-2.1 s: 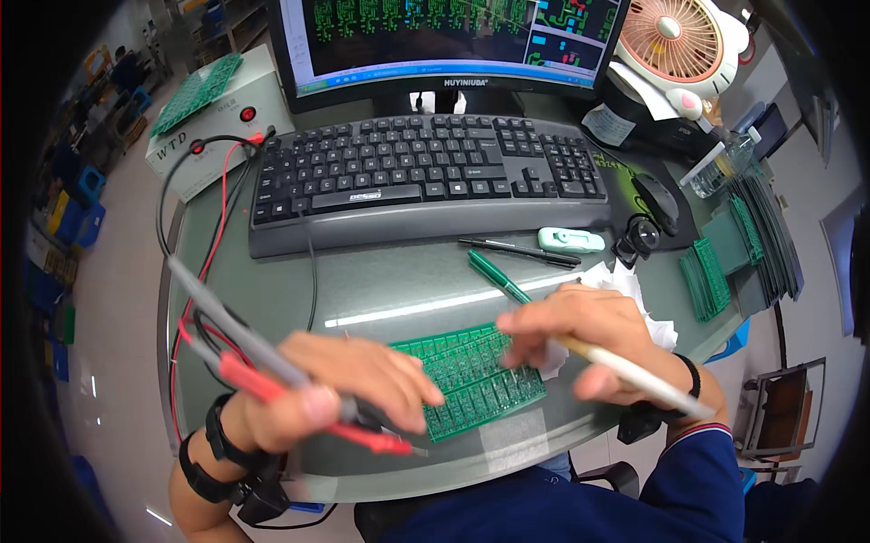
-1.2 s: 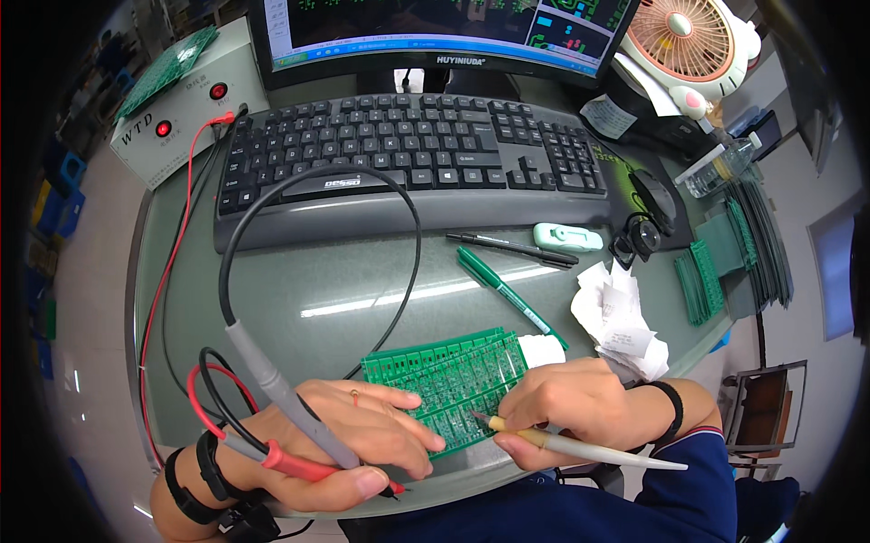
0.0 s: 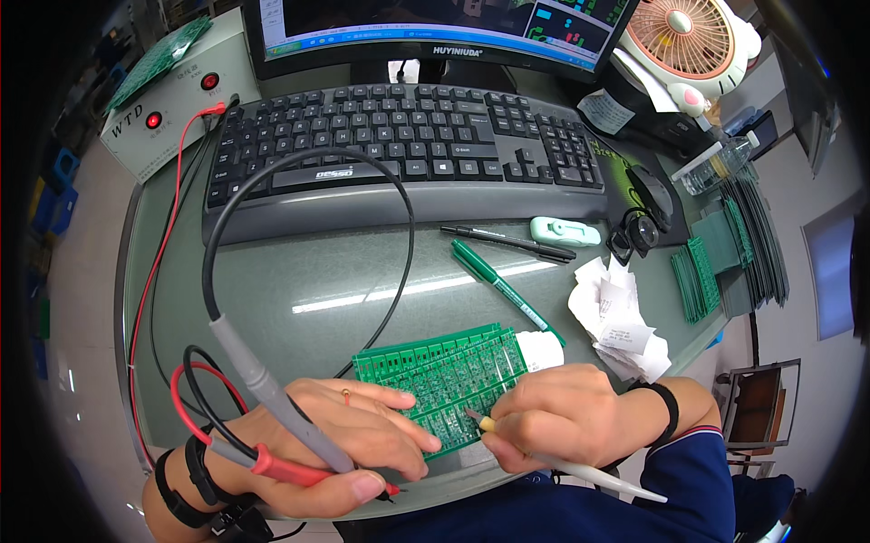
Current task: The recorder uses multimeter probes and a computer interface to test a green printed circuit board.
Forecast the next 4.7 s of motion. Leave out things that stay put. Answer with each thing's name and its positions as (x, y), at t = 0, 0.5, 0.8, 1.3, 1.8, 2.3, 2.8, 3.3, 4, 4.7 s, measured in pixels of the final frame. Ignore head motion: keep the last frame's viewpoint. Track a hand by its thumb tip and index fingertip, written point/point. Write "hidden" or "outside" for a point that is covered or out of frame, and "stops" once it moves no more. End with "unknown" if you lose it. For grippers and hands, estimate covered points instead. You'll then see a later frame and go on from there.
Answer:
red test probe: (302, 474) (285, 449) (308, 385) (334, 404) (345, 389) (359, 399) (375, 377) (396, 401) (385, 390) (394, 390)
gray test probe: (290, 414) (281, 384) (296, 296) (303, 319) (321, 310) (323, 322) (323, 334) (347, 362) (336, 350) (345, 348)
white-handled craft knife: (568, 467) (557, 408) (571, 387) (692, 397) (701, 261) (588, 221) (632, 256) (633, 268) (601, 176) (595, 159)
green circuit board: (453, 391) (459, 392) (457, 368) (571, 291) (687, 275) (696, 273) stops
left hand: (370, 477)/(413, 481) (353, 460)/(407, 472) (350, 353)/(418, 390) (332, 337)/(449, 379) (361, 354)/(427, 379) (381, 362)/(440, 390) (431, 370)/(427, 341) (455, 401)/(451, 373) (427, 393)/(426, 364) (445, 394)/(439, 367)
right hand: (485, 439)/(515, 429) (502, 433)/(503, 383) (520, 430)/(528, 372) (633, 433)/(654, 258) (682, 239)/(706, 229) (558, 185)/(562, 183) (587, 220)/(585, 215) (583, 251)/(587, 235) (575, 140)/(577, 139) (577, 128)/(579, 127)

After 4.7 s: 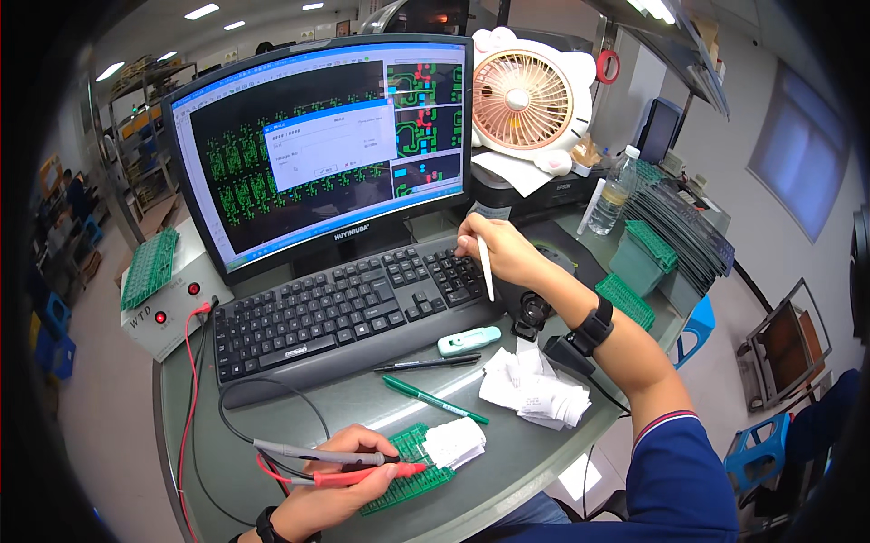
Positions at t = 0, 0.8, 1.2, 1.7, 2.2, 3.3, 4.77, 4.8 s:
red test probe: (363, 475) (367, 467) (292, 418) (288, 416) (343, 501) (300, 470) (333, 496) (333, 496)
gray test probe: (326, 455) (325, 443) (260, 398) (261, 396) (325, 464) (270, 437) (414, 389) (432, 382)
white-handled craft knife: (485, 266) (516, 285) (524, 293) (526, 296) (501, 432) (537, 434) (480, 402) (489, 391)
green circuit board: (405, 470) (405, 470) (405, 470) (405, 470) (404, 458) (387, 486) (394, 472) (393, 472)
white paper slip: (454, 443) (454, 443) (454, 443) (454, 443) (451, 440) (502, 383) hidden hidden
left hand: (395, 472)/(390, 457) (392, 460)/(394, 449) (278, 393)/(313, 390) (275, 389)/(306, 385) (353, 482)/(404, 499) (264, 424)/(338, 449) (349, 479)/(364, 486) (348, 478)/(364, 487)
right hand: (461, 250)/(465, 246) (490, 270)/(497, 271) (493, 266)/(497, 267) (494, 270)/(498, 269) (464, 435)/(450, 409) (506, 449)/(498, 415) (376, 416)/(401, 394) (389, 405)/(412, 389)

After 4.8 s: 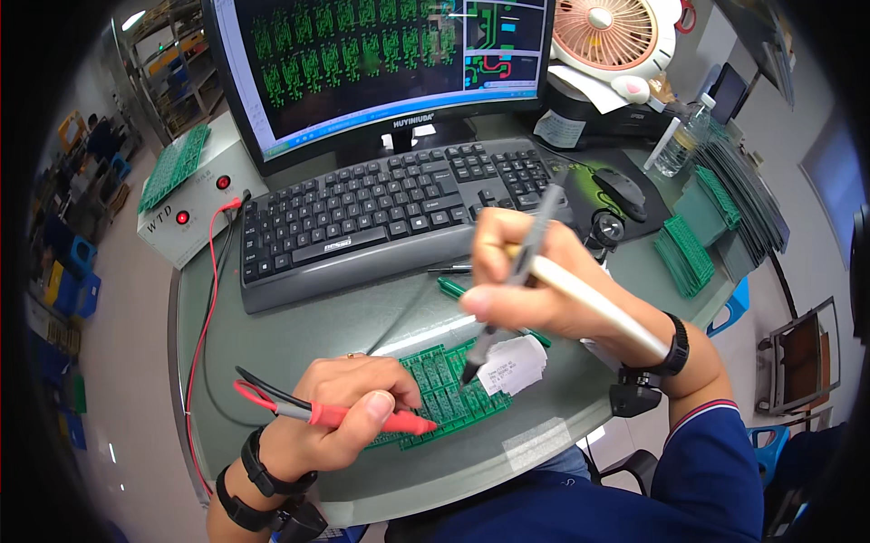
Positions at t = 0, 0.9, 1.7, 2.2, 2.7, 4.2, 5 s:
red test probe: (367, 419) (352, 385) (356, 407) (364, 408) (365, 413) (369, 420) (337, 422)
gray test probe: (517, 277) (538, 337) (543, 323) (544, 325) (545, 326) (548, 334) (273, 368)
white-handled craft knife: (585, 296) (547, 354) (549, 343) (549, 345) (547, 346) (544, 349) (575, 338)
green circuit board: (449, 391) (442, 386) (440, 388) (443, 385) (444, 385) (446, 384) (415, 380)
left hand: (391, 397)/(404, 408) (372, 362)/(400, 378) (400, 401)/(384, 381) (409, 408)/(391, 379) (410, 408)/(388, 383) (416, 416)/(392, 388) (354, 404)/(399, 419)
right hand: (462, 301)/(487, 286) (471, 373)/(499, 352) (478, 351)/(502, 335) (476, 356)/(499, 338) (476, 357)/(499, 338) (474, 368)/(503, 348) (499, 363)/(463, 354)

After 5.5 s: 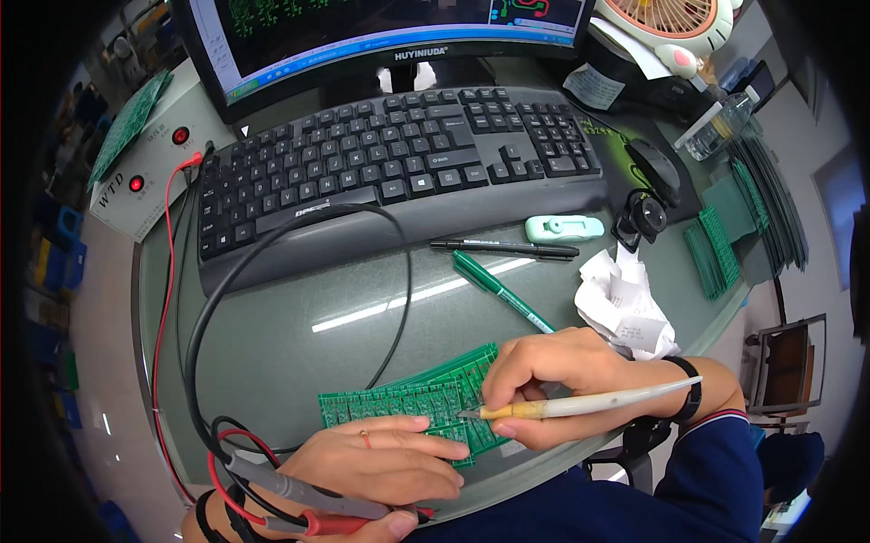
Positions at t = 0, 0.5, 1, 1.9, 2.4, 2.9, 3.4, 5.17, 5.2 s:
red test probe: (351, 524) (355, 524) (353, 525) (317, 504) (267, 423) (341, 446) (385, 402) (403, 416) (407, 415)
gray test probe: (319, 497) (324, 499) (320, 499) (261, 448) (226, 343) (283, 393) (325, 359) (357, 364) (363, 363)
white-handled craft knife: (585, 403) (586, 409) (586, 411) (538, 429) (574, 411) (761, 258) (722, 252) (574, 135) (577, 140)
green circuit board: (401, 418) (402, 419) (403, 418) (409, 427) (427, 405) (648, 296) (712, 249) (720, 248) (720, 248)
left hand: (411, 517)/(459, 497) (416, 517)/(457, 499) (416, 516)/(458, 498) (357, 495)/(430, 489) (277, 383)/(367, 415) (299, 381)/(417, 387) (409, 366)/(420, 372) (466, 418)/(446, 387) (466, 416)/(448, 385)
right hand: (505, 430)/(499, 414) (501, 430)/(514, 409) (498, 432)/(516, 410) (486, 469)/(484, 406) (505, 453)/(526, 394) (717, 244)/(742, 195) (698, 231)/(723, 212) (542, 114)/(546, 108) (543, 118)/(547, 111)

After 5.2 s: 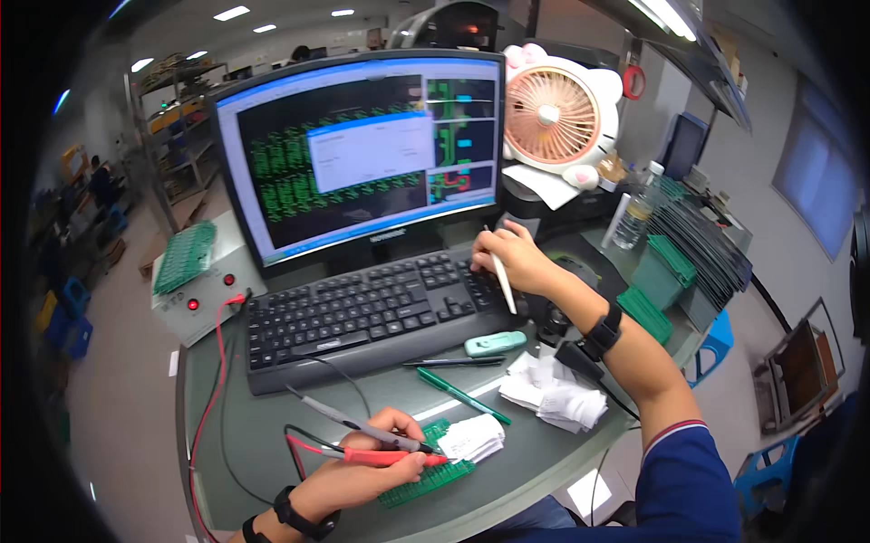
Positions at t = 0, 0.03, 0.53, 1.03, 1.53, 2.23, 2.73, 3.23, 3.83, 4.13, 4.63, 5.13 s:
red test probe: (389, 459) (392, 459) (345, 420) (326, 398) (314, 402) (374, 520) (377, 532) (317, 422) (280, 396) (269, 398) (363, 468) (306, 457)
gray test probe: (360, 426) (364, 426) (315, 387) (303, 369) (292, 376) (379, 502) (383, 521) (292, 398) (251, 372) (244, 368) (384, 422) (451, 405)
white-handled craft knife: (500, 274) (503, 277) (552, 290) (555, 291) (553, 297) (483, 445) (584, 433) (540, 441) (427, 478) (490, 446) (471, 430) (483, 412)
green circuit board: (424, 470) (424, 470) (424, 470) (424, 470) (424, 470) (415, 457) (419, 457) (409, 461) (390, 473) (411, 463) (416, 474) (416, 474)
white paper slip: (470, 438) (470, 438) (470, 438) (470, 438) (470, 438) (455, 454) (551, 396) hidden hidden hidden hidden hidden
left hand: (428, 458)/(416, 443) (428, 457)/(417, 442) (371, 409)/(377, 407) (322, 369)/(353, 375) (314, 372)/(353, 380) (414, 516)/(443, 518) (420, 524)/(445, 518) (315, 399)/(355, 399) (265, 365)/(303, 369) (256, 357)/(292, 396) (401, 461)/(395, 483) (342, 459)/(337, 431)
right hand: (475, 265)/(478, 259) (475, 267)/(479, 261) (527, 267)/(529, 270) (528, 265)/(532, 266) (525, 274)/(528, 270) (478, 449)/(467, 441) (569, 432)/(570, 418) (518, 469)/(504, 427) (411, 493)/(374, 463) (467, 483)/(454, 446) (378, 428)/(375, 417) (423, 435)/(436, 427)

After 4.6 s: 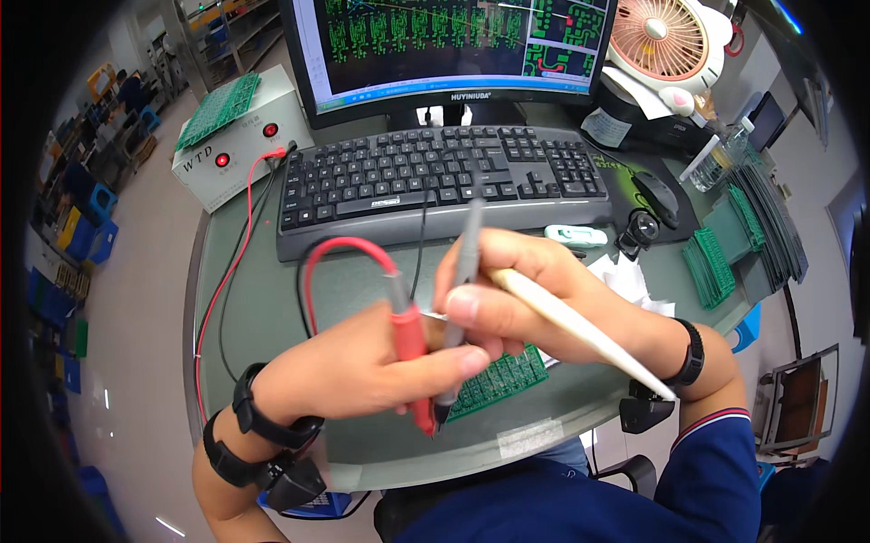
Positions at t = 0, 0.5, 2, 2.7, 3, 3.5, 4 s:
red test probe: (413, 364) (336, 343) (313, 376) (341, 411) (340, 409) (325, 378) (300, 344)
gray test probe: (461, 299) (541, 292) (332, 341) (368, 381) (363, 379) (343, 354) (277, 304)
white-handled craft knife: (578, 326) (582, 307) (522, 346) (539, 365) (529, 357) (557, 353) (575, 359)
green circuit board: (496, 380) (496, 380) (496, 380) (457, 372) (457, 371) (476, 374) (481, 332)
black marker pen: (527, 247) (527, 247) (494, 328) (526, 332) (522, 328) (532, 325) (536, 315)
black marker cap: (568, 253) (568, 253) (411, 382) (418, 417) (415, 415) (407, 384) (348, 265)
left hand: (473, 357)/(449, 388) (386, 348)/(381, 310) (376, 398)/(385, 451) (383, 433)/(404, 465) (382, 430)/(406, 459) (371, 392)/(399, 447) (268, 289)/(364, 373)
right hand: (457, 305)/(445, 292) (500, 325)/(513, 318) (437, 378)/(442, 346) (466, 366)/(486, 350) (461, 356)/(479, 344) (475, 357)/(471, 336) (501, 404)/(496, 326)

